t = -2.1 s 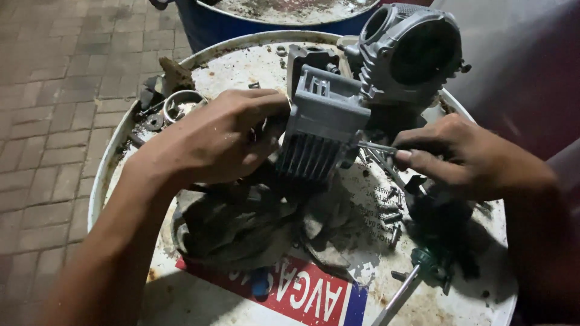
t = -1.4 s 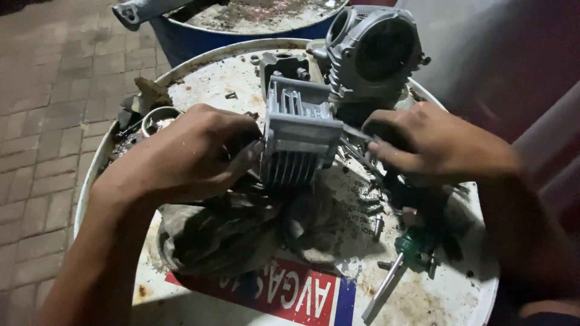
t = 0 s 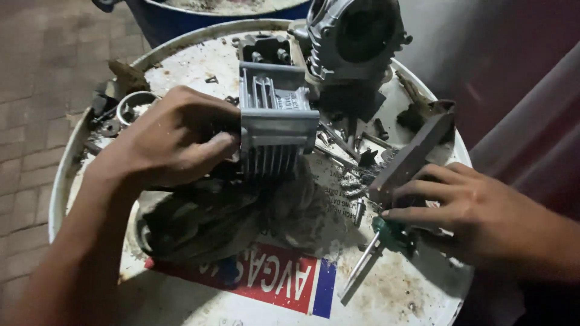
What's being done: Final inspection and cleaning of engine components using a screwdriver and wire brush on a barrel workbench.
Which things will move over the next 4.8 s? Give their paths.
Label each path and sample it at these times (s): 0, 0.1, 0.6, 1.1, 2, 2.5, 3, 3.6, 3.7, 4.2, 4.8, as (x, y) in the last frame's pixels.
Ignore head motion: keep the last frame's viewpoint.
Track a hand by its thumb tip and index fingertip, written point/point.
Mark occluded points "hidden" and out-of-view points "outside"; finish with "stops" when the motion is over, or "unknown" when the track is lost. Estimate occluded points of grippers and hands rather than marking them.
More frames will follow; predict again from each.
green-handled screwdriver: (388, 228) (393, 221) (425, 170) (393, 169) (355, 175) (327, 165) (320, 158) (375, 184) (376, 182) (380, 178) (374, 173)
wire brush: (408, 161) (410, 158) (441, 144) stops
left hand: (236, 140)/(252, 134) (232, 133)/(235, 161) (259, 122)/(262, 123) (234, 122)/(240, 122) (242, 115)/(255, 118) (248, 116)/(253, 119) (247, 119)/(258, 125) (244, 116)/(260, 121) (246, 118)/(262, 118) (246, 109)/(260, 113) (238, 110)/(255, 110)
right hand: (414, 239)/(383, 217) (430, 219)/(385, 203) (442, 192)/(425, 149) (405, 190)/(386, 150) (360, 202)/(350, 155) (331, 186)/(322, 143) (325, 178)/(314, 136) (383, 211)/(374, 161) (384, 212)/(371, 162) (386, 206)/(372, 161) (383, 203)/(363, 161)

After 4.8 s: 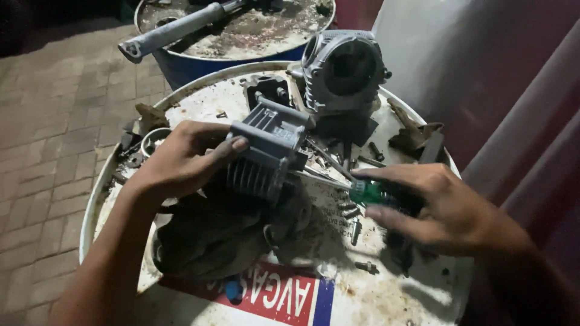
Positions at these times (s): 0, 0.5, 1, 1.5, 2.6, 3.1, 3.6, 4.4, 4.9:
green-handled screwdriver: (362, 192) (353, 190) (306, 182) (333, 190) (330, 188) (346, 188) (342, 186) (339, 182) (330, 179)
left hand: (243, 142)/(258, 141) (228, 155)/(237, 149) (225, 153)/(234, 153) (226, 155)/(228, 155) (227, 151)/(240, 148) (226, 141)/(240, 136) (228, 141)/(241, 136) (228, 155)/(237, 154) (229, 154)/(235, 155)
right hand: (370, 218)/(353, 182) (358, 221)/(352, 180) (317, 206)/(307, 168) (341, 214)/(334, 176) (339, 207)/(332, 174) (357, 209)/(350, 174) (352, 205)/(344, 171) (353, 193)/(333, 172) (340, 191)/(325, 165)

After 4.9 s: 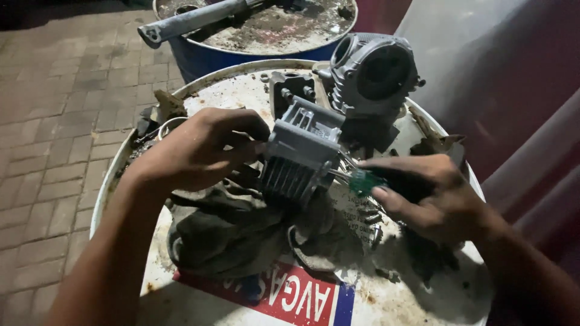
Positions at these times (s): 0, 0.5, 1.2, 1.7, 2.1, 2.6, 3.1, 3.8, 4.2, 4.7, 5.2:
finned metal cylinder block: (301, 152) (300, 152) (307, 147) (315, 136) (282, 137) (259, 112) (260, 113) (259, 117) (264, 118) (264, 118) (269, 127)
green-handled screwdriver: (362, 182) (353, 180) (349, 167) (396, 140) (393, 130) (337, 172) (329, 200) (338, 202) stops
left hand: (262, 149)/(266, 150) (259, 154)/(268, 150) (275, 158)/(283, 156) (288, 149)/(297, 92) (269, 167)/(278, 106) (276, 122)/(246, 98) (270, 114)/(246, 61) (276, 119)/(256, 71) stops
right hand: (376, 196)/(359, 167) (367, 197)/(352, 163) (355, 187)/(355, 164) (393, 154)/(391, 130) (387, 145)/(384, 105) (337, 189)/(317, 159) (318, 201)/(320, 196) (290, 145)/(296, 149) (293, 147)/(295, 136) (293, 153)/(303, 145) (387, 135)/(382, 152)

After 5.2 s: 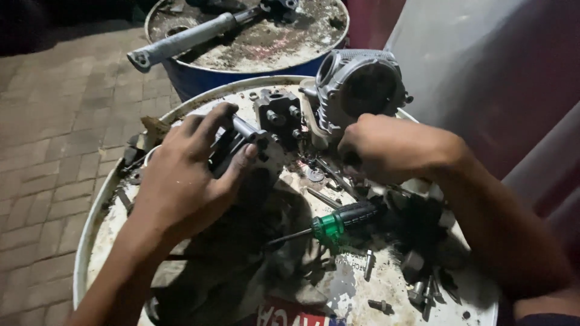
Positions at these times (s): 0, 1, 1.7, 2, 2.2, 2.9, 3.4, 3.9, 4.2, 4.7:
thin metal rod tool: hidden hidden hidden hidden (362, 184) (364, 178) (375, 128) (296, 161) (283, 161) (284, 166)
right hand: (373, 158)/(369, 175) (329, 149)/(330, 141) (347, 160)/(324, 155) (342, 166)/(342, 175) (358, 168)/(346, 148) (373, 173)/(369, 162) (381, 101)/(374, 93) (304, 181)/(292, 162) (309, 176)/(282, 157) (303, 192)/(271, 162)

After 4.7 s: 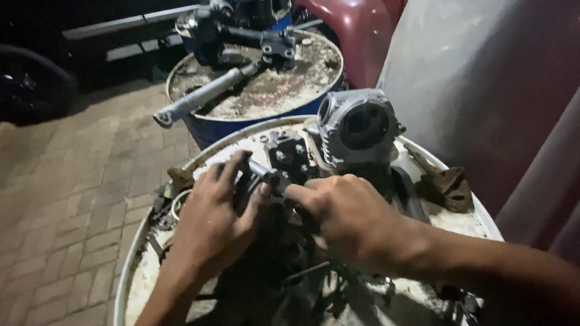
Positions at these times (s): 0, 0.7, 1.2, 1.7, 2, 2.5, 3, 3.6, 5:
thin metal rod tool: (296, 202) (297, 211) (292, 206) hidden hidden hidden hidden (284, 200) (280, 203)
right hand: (314, 224)/(283, 199) (316, 236)/(312, 205) (303, 216)/(309, 210) (298, 204)/(298, 209) (275, 216)/(294, 220) (270, 198)/(276, 203) (285, 208)/(297, 213) (285, 213)/(302, 227) (280, 229)/(281, 193)

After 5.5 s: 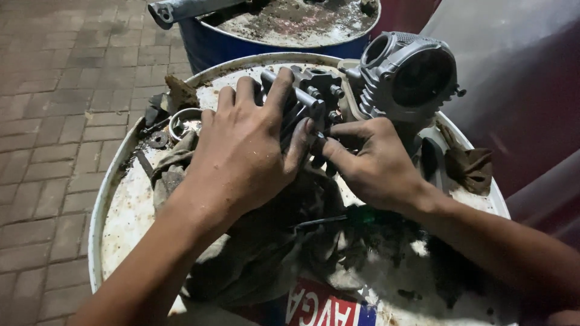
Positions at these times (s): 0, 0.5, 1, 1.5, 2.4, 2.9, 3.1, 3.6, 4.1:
finned metal cylinder block: (292, 118) (291, 115) (294, 118) (293, 116) (292, 117) (293, 118) (294, 120) (311, 140) (303, 142)
left hand: (312, 124)/(289, 65) (312, 126)/(287, 65) (313, 125)/(289, 69) (312, 124)/(288, 67) (310, 124)/(288, 67) (313, 126)/(292, 68) (312, 126)/(291, 68) (309, 155)/(330, 92) (297, 159)/(326, 93)
right hand: (318, 138)/(309, 156) (330, 138)/(325, 130) (324, 131)/(343, 161) (320, 141)/(334, 160) (317, 145)/(329, 148) (312, 146)/(328, 153) (322, 147)/(329, 148) (332, 135)/(343, 156) (332, 155)/(348, 161)

